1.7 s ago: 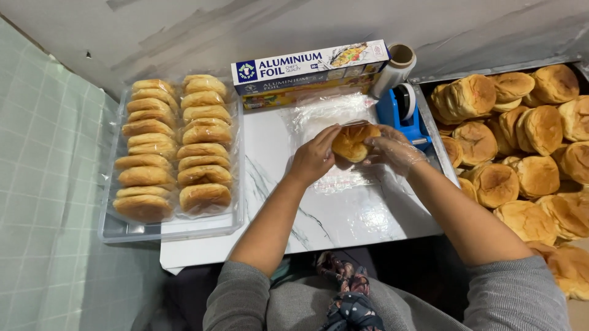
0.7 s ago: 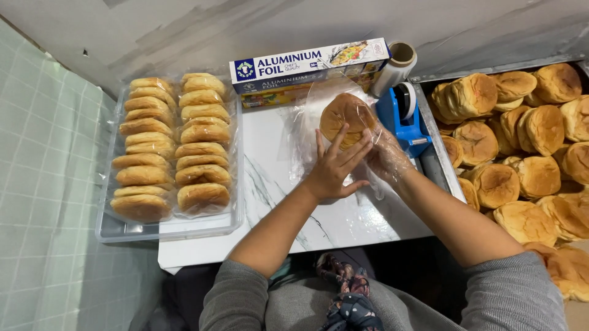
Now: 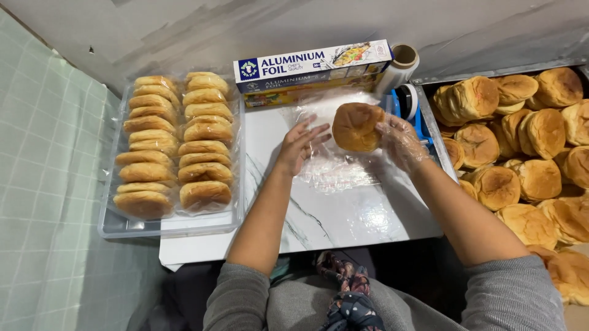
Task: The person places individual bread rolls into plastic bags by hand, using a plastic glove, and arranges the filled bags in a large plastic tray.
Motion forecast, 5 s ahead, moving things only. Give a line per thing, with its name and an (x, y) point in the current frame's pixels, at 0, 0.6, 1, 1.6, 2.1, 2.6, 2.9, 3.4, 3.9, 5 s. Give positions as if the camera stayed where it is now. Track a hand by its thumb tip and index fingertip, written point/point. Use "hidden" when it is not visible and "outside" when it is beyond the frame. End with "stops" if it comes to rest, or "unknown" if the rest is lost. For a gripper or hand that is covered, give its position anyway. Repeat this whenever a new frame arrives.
bread roll in a clear plastic bag: (357, 127) (343, 147) (337, 148) (319, 132) (312, 126) (327, 135) (327, 149) (324, 149) (329, 135) (323, 135)
left hand: (316, 129)/(314, 117) (340, 155)/(335, 139) (344, 158)/(337, 140) (321, 135)/(313, 126) (313, 126)/(307, 119) (283, 117)/(308, 114) (319, 133)/(314, 119) (302, 121)/(308, 122) (303, 122)/(305, 123) (301, 128)/(297, 138)
right hand: (374, 120)/(372, 114) (364, 141)/(364, 130) (355, 148)/(359, 131) (364, 135)/(371, 137) (344, 140)/(345, 126) (339, 121)/(343, 114) (328, 140)/(332, 129) (346, 121)/(345, 124) (359, 122)/(361, 119) (354, 123)/(360, 136)

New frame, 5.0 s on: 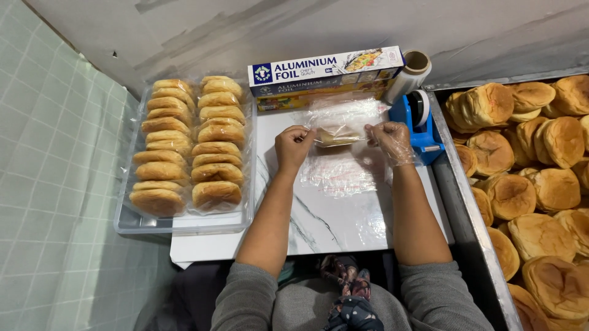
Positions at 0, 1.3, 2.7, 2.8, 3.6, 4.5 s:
bread roll in a clear plastic bag: (337, 138) (337, 134) (329, 148) (330, 149) (337, 159) (338, 161)
left hand: (315, 131)/(311, 141) (322, 139)/(315, 147) (337, 151)/(330, 134) (337, 151)/(330, 136) (338, 162)/(339, 143) (338, 163)/(341, 146)
right hand: (368, 127)/(373, 140) (344, 140)/(348, 136) (344, 138)/(347, 126) (350, 133)/(353, 121) (356, 132)/(362, 133) (359, 127)/(364, 131)

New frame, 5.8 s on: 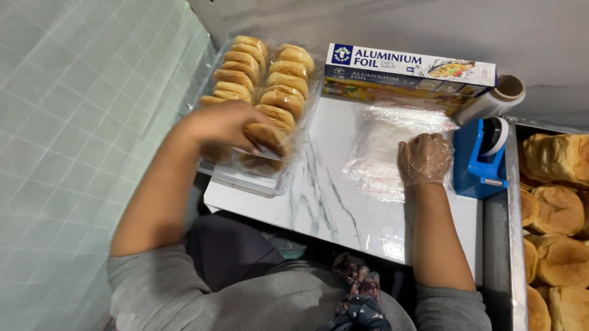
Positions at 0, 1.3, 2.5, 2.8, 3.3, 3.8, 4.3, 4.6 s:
bread roll in a clear plastic bag: (265, 140) (201, 157) stops
empty clear plastic bag: (396, 150) (396, 150) (396, 150) (396, 150) (396, 150) (396, 150) (413, 141) (405, 136)
left hand: (258, 156)/(278, 134) (187, 161)/(199, 153) (230, 170)/(199, 121) (230, 153)/(172, 108) (401, 166)/(418, 159) (407, 176)/(416, 160) (390, 127)/(405, 126) (393, 138)/(404, 130)
right hand: (403, 143)/(418, 142) (403, 141)/(416, 142) (407, 143)/(419, 143) (407, 144)/(419, 142) (433, 140)/(426, 138) (449, 136)/(441, 129) (459, 132)/(462, 131) (394, 138)/(412, 125)

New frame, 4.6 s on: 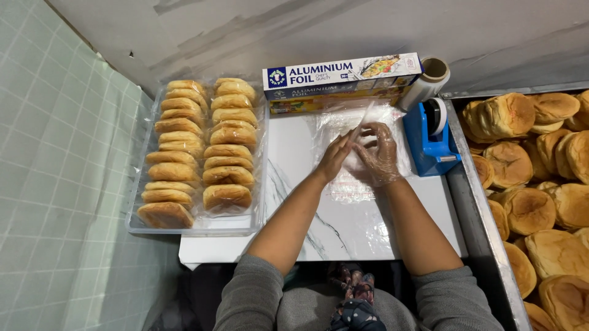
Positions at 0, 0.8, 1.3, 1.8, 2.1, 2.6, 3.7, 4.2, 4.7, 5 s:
empty clear plastic bag: (361, 136) (358, 143) (356, 139) (358, 142) (359, 145) (353, 147) (379, 142) (370, 148) stops
left hand: (350, 142)/(359, 131) (377, 165)/(361, 126) (362, 151)/(357, 123) (356, 146)/(359, 124) (350, 143)/(358, 126) (353, 144)/(361, 127) (362, 155)/(358, 125) (333, 128)/(356, 129) (315, 129)/(354, 120) (317, 129)/(361, 121)
right hand: (351, 142)/(364, 126) (352, 147)/(352, 125) (349, 148)/(357, 123) (358, 148)/(358, 124) (364, 136)/(375, 126) (350, 148)/(348, 142) (408, 122)/(379, 106) (390, 123)/(347, 133) (408, 120)/(357, 126) (392, 123)/(360, 122)

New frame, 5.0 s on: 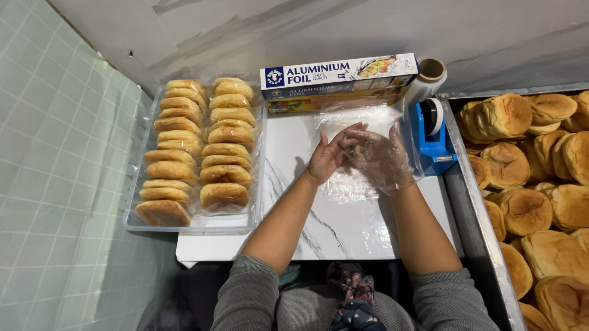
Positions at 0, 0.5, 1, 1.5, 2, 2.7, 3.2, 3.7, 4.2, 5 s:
empty clear plastic bag: (371, 147) (361, 153) (361, 154) (364, 154) (365, 153) (361, 153) (355, 154) (352, 152) (356, 153) (361, 153)
left hand: (316, 129)/(359, 122) (316, 131)/(362, 126) (322, 129)/(366, 132) (322, 130)/(351, 116) (330, 129)/(353, 119) (333, 130)/(358, 128) (311, 119)/(332, 114) (303, 120)/(322, 112) (314, 123)/(330, 115) (334, 133)/(336, 114)
right hand: (390, 124)/(358, 123) (389, 129)/(336, 147) (387, 135)/(331, 139) (396, 131)/(338, 136) (391, 129)/(341, 138) (385, 132)/(334, 145) (351, 149)/(349, 148) (350, 148)/(345, 151) (356, 145)/(350, 124) (363, 146)/(358, 112)

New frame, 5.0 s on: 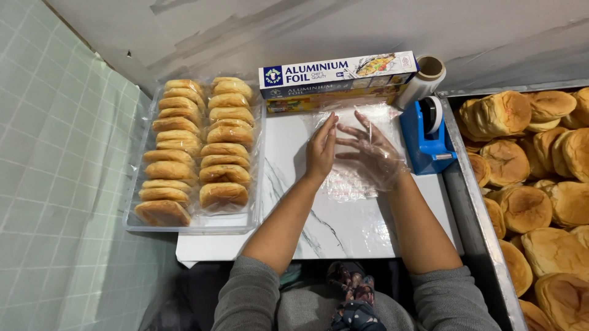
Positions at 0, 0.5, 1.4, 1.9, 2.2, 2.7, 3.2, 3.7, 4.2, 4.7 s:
left hand: (332, 132)/(334, 113) (332, 130)/(341, 123) (328, 133)/(338, 134) (325, 134)/(334, 136) (326, 134)/(335, 138) (326, 134)/(336, 137) (319, 130)/(328, 131) (316, 124)/(325, 120) (324, 125)/(333, 118) (316, 124)/(327, 115)
right hand: (361, 145)/(356, 111) (353, 143)/(347, 114) (367, 145)/(369, 141) (379, 153)/(366, 144) (372, 157)/(373, 155) (375, 160)/(379, 154) (372, 151)/(385, 120) (391, 123)/(388, 132) (376, 140)/(351, 132) (383, 131)/(367, 124)

